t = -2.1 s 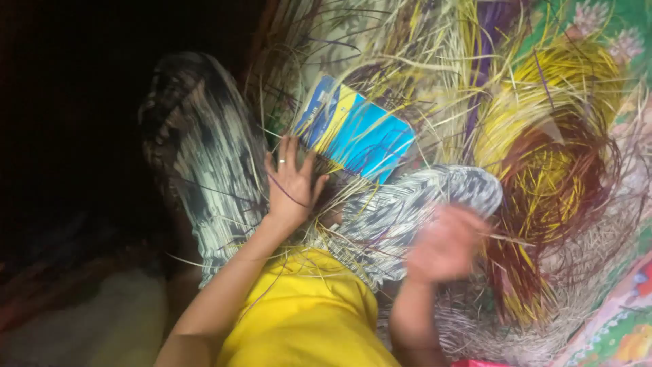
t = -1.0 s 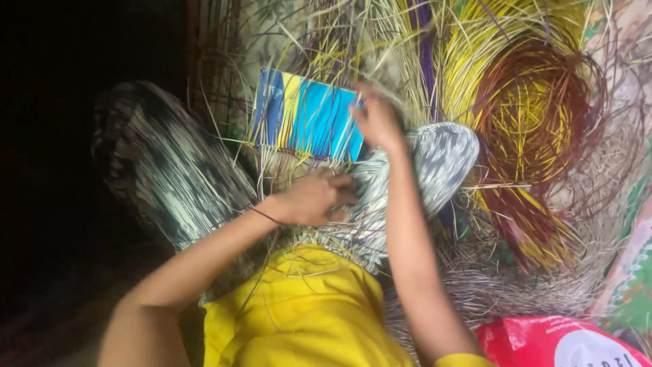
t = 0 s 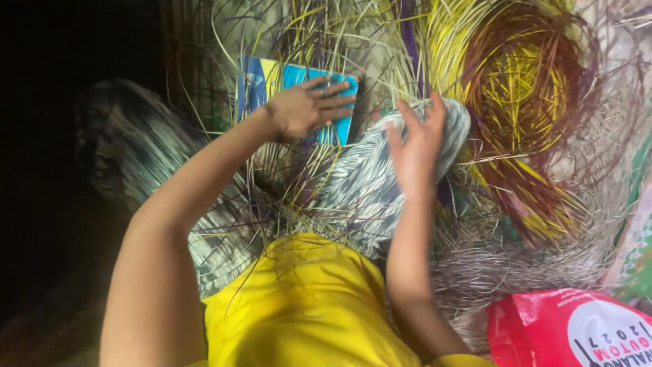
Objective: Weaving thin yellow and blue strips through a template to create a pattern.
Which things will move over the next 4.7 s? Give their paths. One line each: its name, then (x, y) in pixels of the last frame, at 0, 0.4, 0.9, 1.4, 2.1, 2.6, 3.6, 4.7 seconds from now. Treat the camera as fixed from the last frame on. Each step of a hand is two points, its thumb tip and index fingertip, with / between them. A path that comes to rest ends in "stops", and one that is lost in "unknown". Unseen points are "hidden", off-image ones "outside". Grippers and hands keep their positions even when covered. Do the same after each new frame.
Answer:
long pale straw strip: hidden hidden hidden hidden hidden hidden (309, 141) (341, 144)
left hand: (331, 126)/(350, 112) (327, 128)/(351, 105) (328, 129)/(352, 108) (320, 147)/(351, 106) (320, 144)/(352, 104) (320, 145)/(352, 103) (222, 110)/(231, 112) (324, 159)/(329, 145)
right hand: (386, 126)/(399, 101) (319, 148)/(323, 145) (320, 162)/(321, 153) (366, 122)/(362, 116) (390, 90)/(384, 96) (388, 87)/(381, 90) (346, 129)/(343, 129) (361, 143)/(353, 142)

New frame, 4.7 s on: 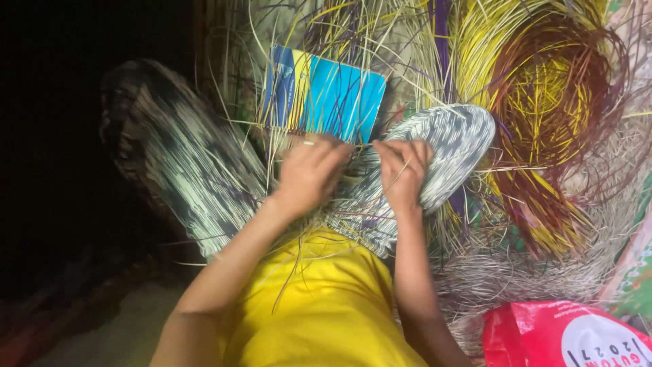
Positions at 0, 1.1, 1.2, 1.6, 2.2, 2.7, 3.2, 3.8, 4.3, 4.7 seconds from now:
long pale straw strip: (362, 145) (361, 138) (356, 141) (340, 146) (310, 126) (312, 127) (314, 127) (316, 128) (313, 128) (318, 130)
left hand: (345, 159)/(352, 145) (345, 144)/(345, 141) (336, 146)/(337, 144) (335, 150)/(337, 148) (258, 115)/(256, 116) (256, 116)/(254, 116) (262, 119)/(255, 118) (261, 117)/(255, 115) (261, 119)/(256, 118) (265, 123)/(261, 121)
right hand: (381, 145)/(373, 142) (415, 129)/(402, 129) (413, 136)/(407, 136) (345, 150)/(341, 144) (363, 137)/(359, 137) (371, 130)/(377, 129) (380, 119)/(386, 113) (386, 109)/(390, 109) (418, 105)/(424, 95) (371, 135)/(372, 132)

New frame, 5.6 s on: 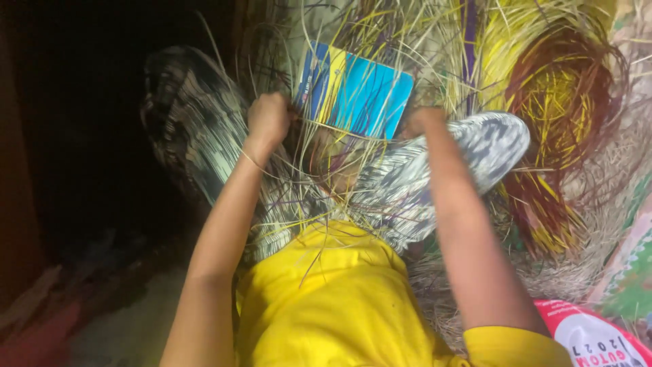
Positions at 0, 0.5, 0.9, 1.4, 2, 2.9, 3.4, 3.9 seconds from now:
long pale straw strip: (344, 131) (345, 125) (346, 130) (347, 126) (347, 131) (312, 116) stops
left hand: (290, 114)/(287, 114) (296, 112)/(291, 110) (297, 112)/(292, 110) (293, 110)/(290, 109) (299, 117)/(294, 113) (302, 112)/(303, 112) stops
right hand: (405, 134)/(414, 127) (413, 123)/(410, 121) (400, 133)/(398, 125) (410, 140)/(411, 135) (414, 109)/(417, 108) (315, 122)/(309, 113) (321, 95)/(322, 94) (317, 100)/(316, 97)

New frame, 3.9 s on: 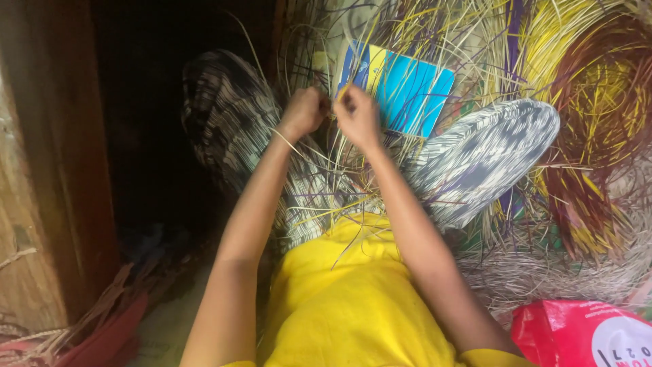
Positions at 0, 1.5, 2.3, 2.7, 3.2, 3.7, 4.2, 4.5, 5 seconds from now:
long pale straw strip: (332, 114) (334, 114) (342, 119) (334, 119) (341, 121) (341, 121) (351, 126) (350, 128) (338, 122)
thin yellow strip: hidden hidden hidden hidden hidden (340, 92) (307, 137) (326, 128) (327, 114)
right hand: (337, 101)/(336, 99) (344, 113)/(340, 113) (353, 89)/(358, 90) (342, 114)/(341, 115) (347, 104)/(348, 97) (339, 90)/(342, 84) (329, 155)/(331, 155) (329, 151)/(330, 155) (342, 138)/(345, 122)

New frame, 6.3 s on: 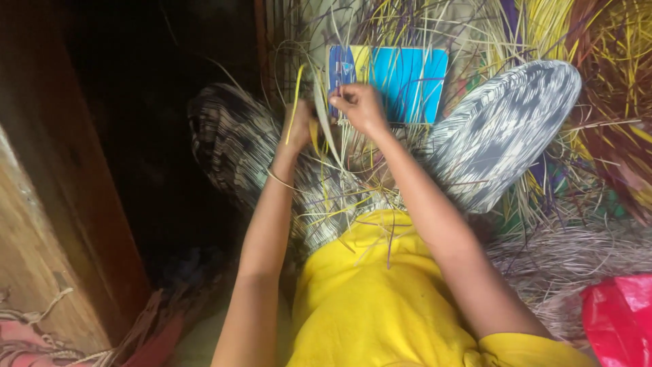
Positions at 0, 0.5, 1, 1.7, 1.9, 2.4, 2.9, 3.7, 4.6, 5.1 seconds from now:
thin yellow strip: (297, 92) (298, 105) (304, 122) (304, 132) (325, 137) (296, 91) (303, 132) (303, 135) (301, 137) (305, 141)
left hand: (329, 119)/(327, 119) (330, 119)/(323, 124) (336, 122)/(324, 125) (340, 125)/(330, 123) (341, 124)/(332, 115) (343, 123)/(329, 123) (341, 125)/(328, 125) (339, 122)/(327, 119) (320, 127)/(321, 123) (339, 127)/(325, 112)
right hand: (333, 103)/(335, 102) (328, 91)/(339, 85) (341, 111)/(341, 108) (350, 82)/(346, 79) (343, 84)/(346, 76) (345, 133)/(341, 138) (348, 90)/(347, 77) (333, 163)/(329, 163) (343, 74)/(360, 50) (367, 59)/(365, 54)

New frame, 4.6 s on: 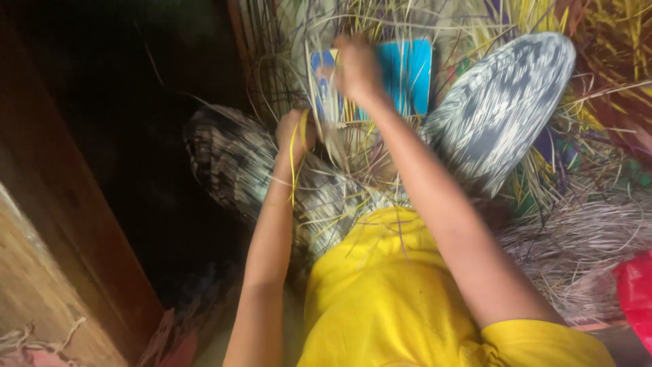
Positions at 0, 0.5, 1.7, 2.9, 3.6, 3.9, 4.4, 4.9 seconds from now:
thin yellow strip: (293, 143) (297, 146) (291, 145) (299, 155) (296, 157) (289, 160) (302, 158) (300, 157)
left hand: (310, 130)/(311, 126) (328, 127)/(313, 114) (329, 119)/(316, 119) (313, 122)/(311, 119) (308, 120)/(306, 117) (320, 120)/(313, 118) stops
right hand: (323, 75)/(335, 48) (342, 55)/(338, 51) (340, 128)/(338, 134) (338, 109)/(336, 94) (334, 128)/(334, 127) (337, 129)/(331, 134) (335, 94)/(330, 94) (324, 93)/(326, 85)

